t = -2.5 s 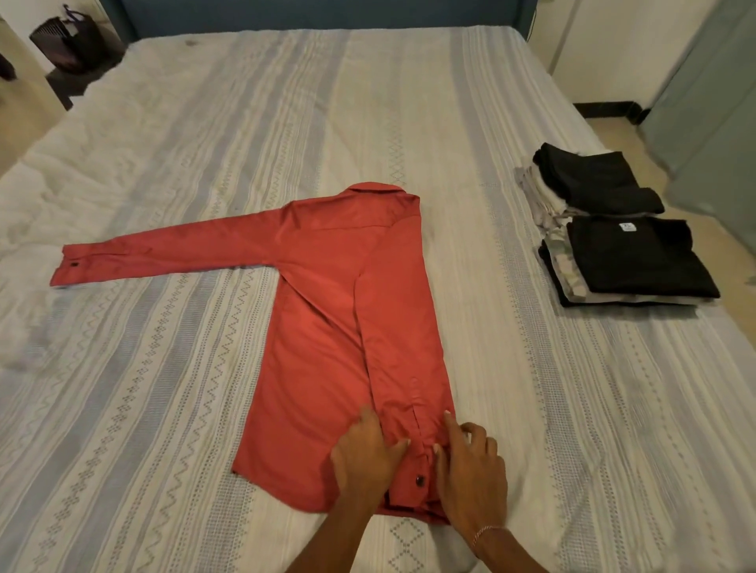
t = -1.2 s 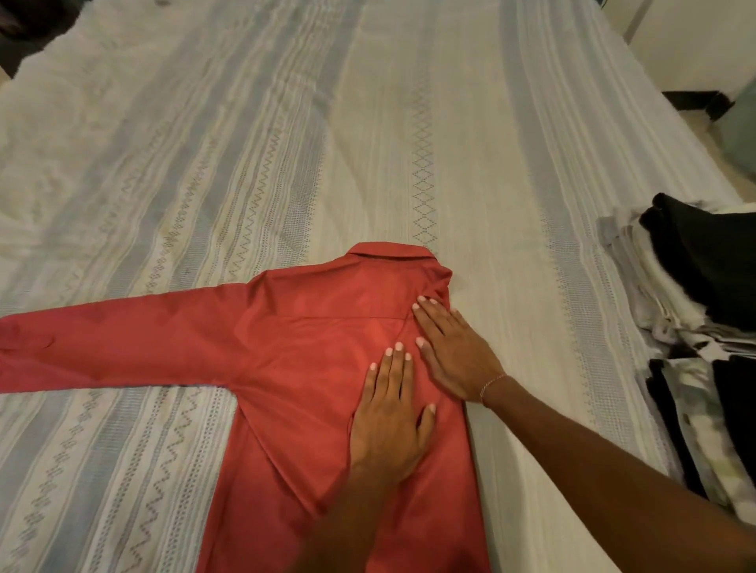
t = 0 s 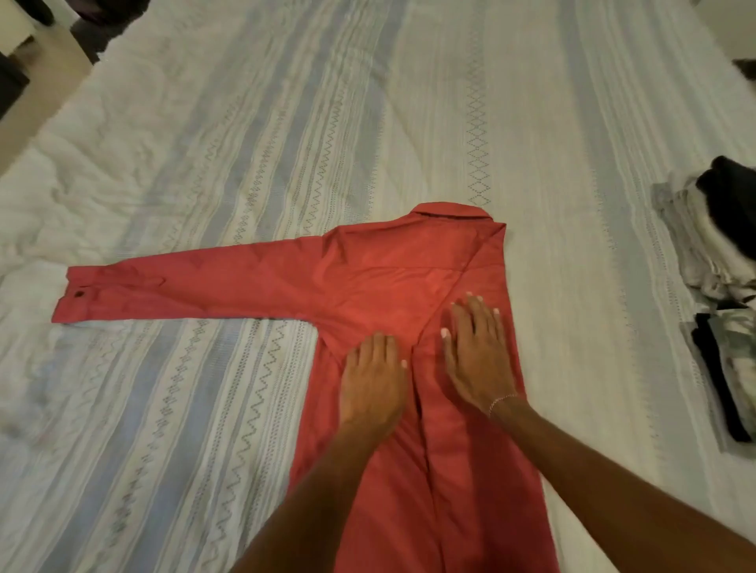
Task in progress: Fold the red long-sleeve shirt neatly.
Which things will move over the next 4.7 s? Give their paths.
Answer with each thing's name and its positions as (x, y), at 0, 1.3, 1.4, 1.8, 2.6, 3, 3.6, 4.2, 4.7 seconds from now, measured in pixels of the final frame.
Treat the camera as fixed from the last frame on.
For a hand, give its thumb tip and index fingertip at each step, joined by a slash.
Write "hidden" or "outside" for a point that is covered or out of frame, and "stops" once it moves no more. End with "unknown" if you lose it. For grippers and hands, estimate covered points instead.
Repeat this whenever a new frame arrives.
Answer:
red long-sleeve shirt: (408, 378) (423, 398) (423, 397) (417, 396) (449, 409) (448, 415) (456, 403) (450, 371) (440, 360)
left hand: (398, 365)/(387, 345) (321, 359)/(309, 366) (318, 354)/(307, 366) (333, 338)/(322, 352) (426, 369)/(425, 337) (415, 430)/(402, 374) (375, 397)/(386, 366) (355, 293)/(334, 249) (436, 249)/(437, 256)
right hand: (448, 331)/(455, 310) outside outside outside outside outside/(369, 547) (383, 452)/(394, 412) (380, 370)/(411, 335) (406, 310)/(390, 318)

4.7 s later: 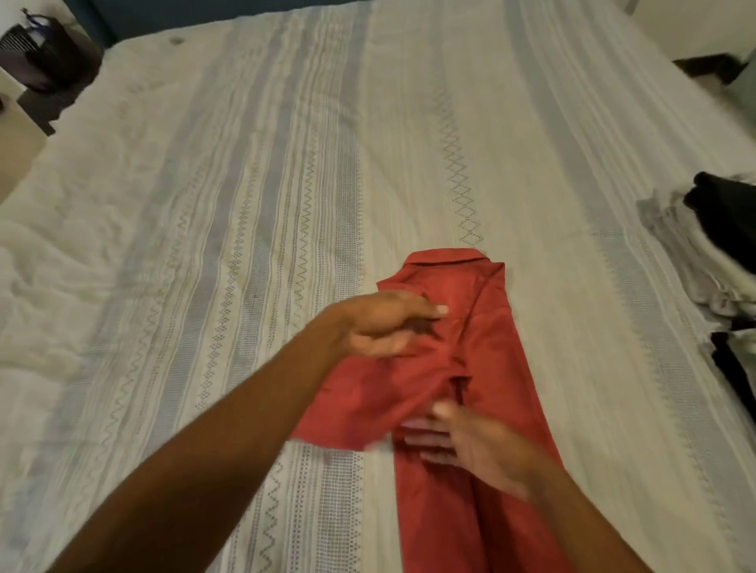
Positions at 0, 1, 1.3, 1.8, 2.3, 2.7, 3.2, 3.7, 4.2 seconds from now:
red long-sleeve shirt: (455, 408) (481, 386) (468, 389) (463, 383) (460, 378) (463, 382) (462, 375) (473, 387) (478, 421)
left hand: (446, 319)/(449, 328) (383, 301)/(392, 314) (378, 308)/(390, 322) (396, 316)/(392, 323) (392, 314)/(389, 324) (392, 313)/(389, 325) (381, 308)/(386, 322) (385, 306)/(383, 321) (440, 388)/(427, 357)
right hand: (429, 401)/(406, 395) (416, 297)/(423, 283) (387, 278)/(399, 281) (372, 289)/(381, 263) (381, 284)/(371, 257) (380, 267)/(384, 267) (383, 305)/(383, 277) (518, 325)/(556, 305) (567, 394)/(571, 405)

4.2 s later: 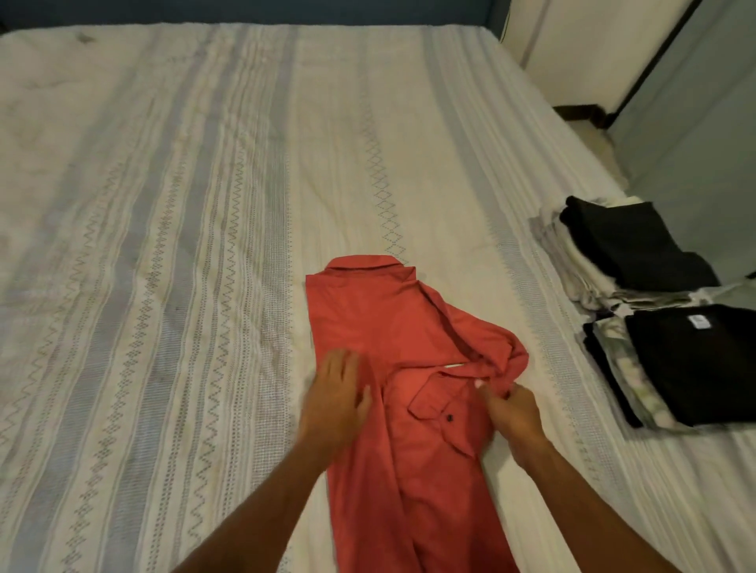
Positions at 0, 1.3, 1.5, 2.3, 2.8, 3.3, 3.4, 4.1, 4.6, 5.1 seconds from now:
red long-sleeve shirt: (402, 413) (410, 495) (419, 519) (421, 536) (420, 535) (429, 572) outside outside (406, 460) (404, 455)
left hand: (366, 386)/(354, 358) (369, 547)/(382, 547) outside outside outside outside outside outside (311, 452)/(356, 476) (331, 472)/(322, 463)
right hand: (475, 382)/(479, 392) outside outside outside outside outside outside outside (477, 439)/(459, 451) (468, 458)/(470, 442)

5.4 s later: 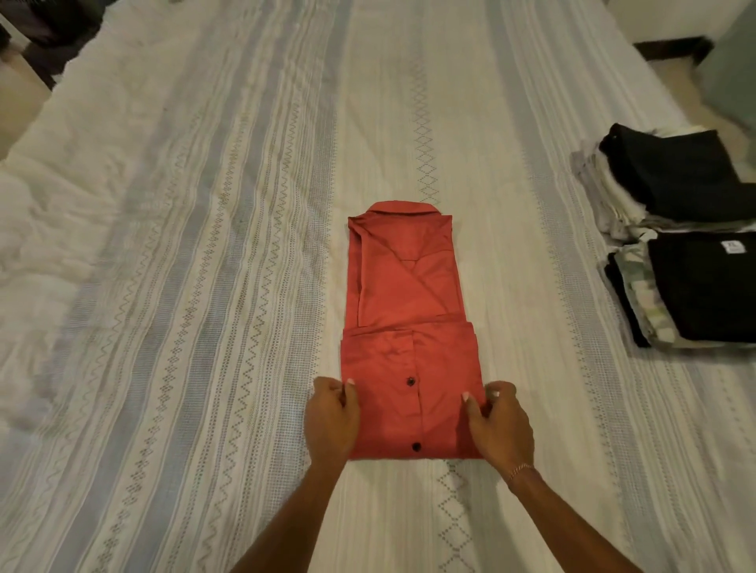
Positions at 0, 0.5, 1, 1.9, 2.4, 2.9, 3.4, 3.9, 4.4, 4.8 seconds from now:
red long-sleeve shirt: (409, 340) (407, 343) (409, 368) (411, 348) (410, 316) (411, 301) stops
left hand: (348, 378)/(341, 389) (347, 439)/(337, 452) (341, 464)/(324, 478) (324, 423)/(330, 408) (339, 273)/(342, 289) (349, 224)/(349, 236) (396, 259)/(394, 233) (396, 279)/(391, 250) (398, 312)/(391, 279) (362, 282)/(347, 287)
right hand: (468, 393)/(483, 392) (486, 434)/(486, 446) (491, 466)/(492, 482) (509, 464)/(504, 433) (484, 277)/(480, 286) (468, 222)/(470, 237) (412, 259)/(419, 235) (414, 279)/(422, 252) (414, 317)/(425, 286) (410, 309)/(422, 283)

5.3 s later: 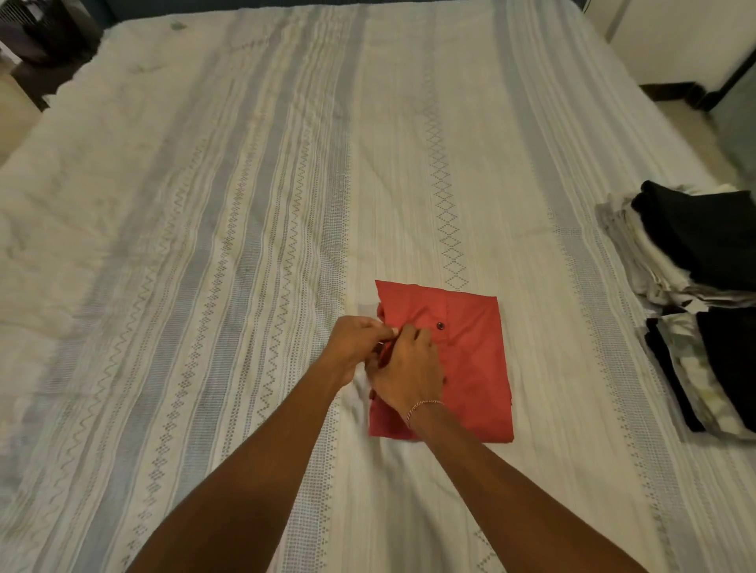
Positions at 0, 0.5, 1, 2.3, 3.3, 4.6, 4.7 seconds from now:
red long-sleeve shirt: (443, 364) (409, 343) (437, 446) (435, 433) (601, 514) outside outside
left hand: (397, 333)/(391, 338) (349, 338)/(369, 359) (384, 401)/(382, 414) (371, 374)/(363, 390) (514, 449)/(510, 455) outside/(755, 511) outside
right hand: (372, 355)/(399, 336) (417, 333)/(411, 315) (497, 435)/(497, 425) (490, 396)/(514, 389) (691, 485)/(689, 505) outside outside

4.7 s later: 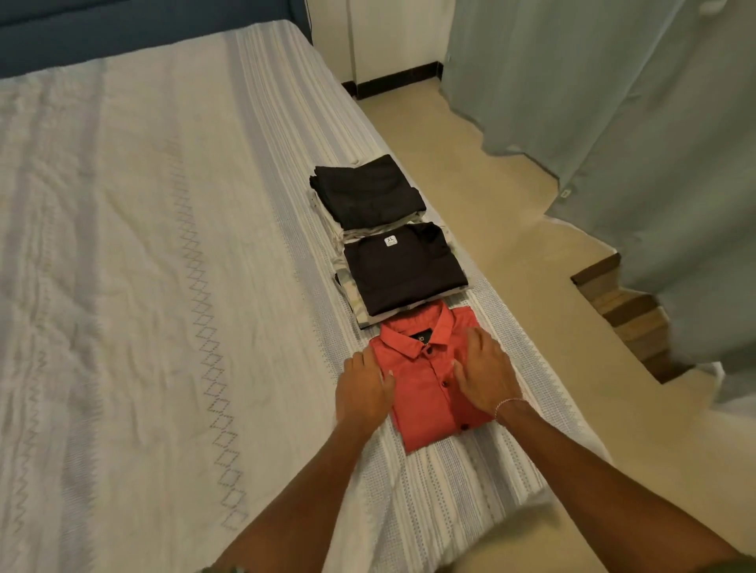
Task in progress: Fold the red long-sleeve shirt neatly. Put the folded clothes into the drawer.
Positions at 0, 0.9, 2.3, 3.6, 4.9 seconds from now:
left hand: (389, 367)/(373, 349) (291, 381)/(274, 295) outside outside outside
right hand: (456, 362)/(471, 334) (332, 365)/(336, 296) outside outside outside

